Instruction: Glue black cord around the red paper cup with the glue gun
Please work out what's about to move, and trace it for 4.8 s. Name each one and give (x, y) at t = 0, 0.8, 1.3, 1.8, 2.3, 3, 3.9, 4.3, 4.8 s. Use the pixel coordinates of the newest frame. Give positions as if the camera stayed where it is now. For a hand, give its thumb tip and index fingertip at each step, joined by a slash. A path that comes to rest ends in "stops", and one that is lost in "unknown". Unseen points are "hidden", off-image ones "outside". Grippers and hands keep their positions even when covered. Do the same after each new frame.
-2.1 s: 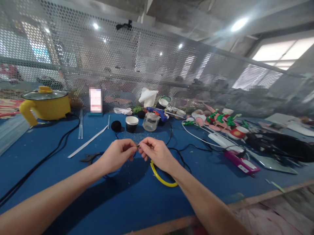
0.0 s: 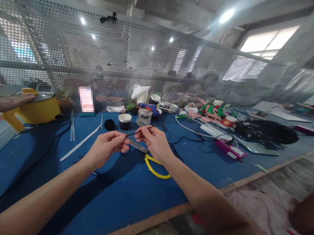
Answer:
short black cord piece: (130, 134) (136, 135) (132, 138) (132, 140) (134, 141) (131, 132) (130, 130) (131, 147) (132, 156)
left hand: (127, 136)/(127, 138) (131, 139)/(131, 145) (131, 143)/(134, 148) (130, 143)/(133, 148) (129, 144)/(133, 152) (127, 136)/(126, 131) (116, 124)/(120, 127) (124, 133)/(124, 139) (127, 141)/(124, 149)
right hand: (141, 127)/(139, 130) (137, 131)/(134, 132) (134, 134)/(133, 137) (135, 132)/(137, 135) (137, 132)/(141, 134) (141, 125)/(139, 130) (150, 122)/(148, 126) (147, 128)/(144, 132) (143, 134)/(143, 142)

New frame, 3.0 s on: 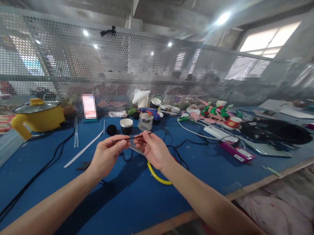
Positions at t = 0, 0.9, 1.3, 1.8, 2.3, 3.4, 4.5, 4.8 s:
short black cord piece: (132, 137) (132, 135) (133, 152) (133, 162) (134, 155) (133, 151) stops
left hand: (128, 141)/(128, 137) (118, 130)/(121, 133) (125, 139)/(126, 144) (129, 147)/(126, 155) (127, 144)/(128, 146) (126, 140)/(124, 143) (125, 139)/(124, 145) (125, 139)/(126, 139)
right hand: (143, 130)/(141, 135) (150, 127)/(149, 130) (148, 133)/(145, 137) (144, 139)/(145, 147) (144, 135)/(142, 140) (144, 131)/(139, 136) (145, 131)/(141, 140) (141, 137)/(144, 142)

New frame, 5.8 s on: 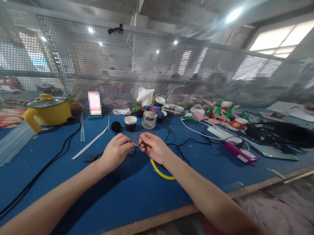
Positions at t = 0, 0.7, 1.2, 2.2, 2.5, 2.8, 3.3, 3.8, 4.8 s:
short black cord piece: (136, 147) (101, 122) (92, 113) (108, 121) (114, 126) (118, 125) (119, 126) stops
blue hot glue gun: (156, 111) (156, 111) (156, 111) (160, 97) (152, 112) (157, 119) (157, 125) stops
left hand: (134, 146)/(139, 148) (105, 117)/(105, 117) (95, 109)/(97, 114) (110, 121)/(108, 124) (114, 128)/(112, 132) (116, 128)/(118, 127) (120, 130)/(123, 130) (120, 132)/(122, 133) (121, 132)/(122, 134)
right hand: (141, 134)/(142, 138) (129, 145)/(131, 145) (113, 132)/(117, 132) (161, 110)/(162, 109) (150, 126)/(151, 124) (149, 130)/(145, 134) (149, 133)/(148, 136) (147, 137)/(149, 142) (148, 136)/(154, 149)

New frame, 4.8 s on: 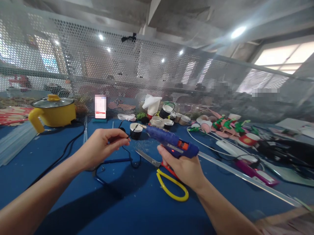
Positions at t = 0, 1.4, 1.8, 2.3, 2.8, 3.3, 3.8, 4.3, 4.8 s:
short black cord piece: (129, 136) (128, 136) (127, 135) (125, 134) (125, 134) (126, 133) (125, 133) (124, 133) (120, 135)
left hand: (130, 141)/(129, 143) (130, 141)/(130, 145) (129, 139)/(129, 143) (128, 136)/(127, 140) (128, 135)/(126, 139) (127, 135)/(126, 139) (126, 136)/(126, 138) (126, 136)/(126, 138) (122, 129)/(123, 132)
right hand: (159, 148)/(165, 164) (157, 152)/(158, 162) (158, 151)/(158, 162) (157, 149)/(161, 163) (156, 151)/(157, 159) (157, 150)/(156, 157) (156, 152)/(155, 156) (157, 150)/(156, 152) (161, 146)/(158, 150)

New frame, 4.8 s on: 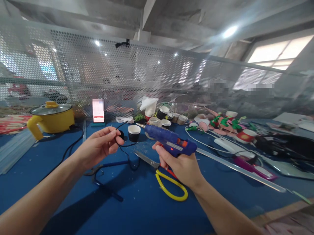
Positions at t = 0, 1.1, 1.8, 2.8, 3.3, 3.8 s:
blue hot glue gun: (171, 140) (163, 144) (163, 144) (163, 143) (159, 147) (163, 144)
left hand: (119, 133)/(119, 135) (112, 130)/(114, 130) stops
right hand: (157, 147)/(155, 151) (153, 152)/(156, 159) (153, 152)/(153, 151) (154, 151)/(153, 149) (151, 152)/(150, 154) (153, 152)/(154, 155)

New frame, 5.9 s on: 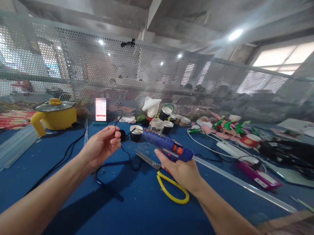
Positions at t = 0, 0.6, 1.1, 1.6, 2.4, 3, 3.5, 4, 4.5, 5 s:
short black cord piece: (118, 136) (117, 137) (118, 136) (118, 136) (113, 130) (115, 130) (115, 128) (109, 122) (110, 120) (111, 124)
blue hot glue gun: (167, 144) (167, 145) (168, 144) (170, 141) (165, 116) (162, 120) stops
black paper cup with white interior: (136, 133) (136, 133) (136, 133) (136, 133) (136, 133) (136, 133) (136, 133) (128, 167) (119, 153) (114, 150)
left hand: (116, 129)/(117, 129) (115, 129)/(117, 129) (117, 130)/(118, 130) (117, 130)/(119, 131) (108, 125)/(111, 125) (112, 126)/(114, 127) (113, 125)/(115, 126) (109, 122)/(113, 124) (109, 119)/(113, 123) (111, 120)/(114, 125)
right hand: (157, 150)/(156, 151) (156, 151)/(155, 154) (157, 150)/(164, 164) (158, 148)/(163, 161) (162, 115)/(161, 119) (159, 115)/(163, 122) (136, 135)/(136, 135) (132, 171)/(133, 170) (122, 156)/(123, 155) (119, 144)/(119, 144)

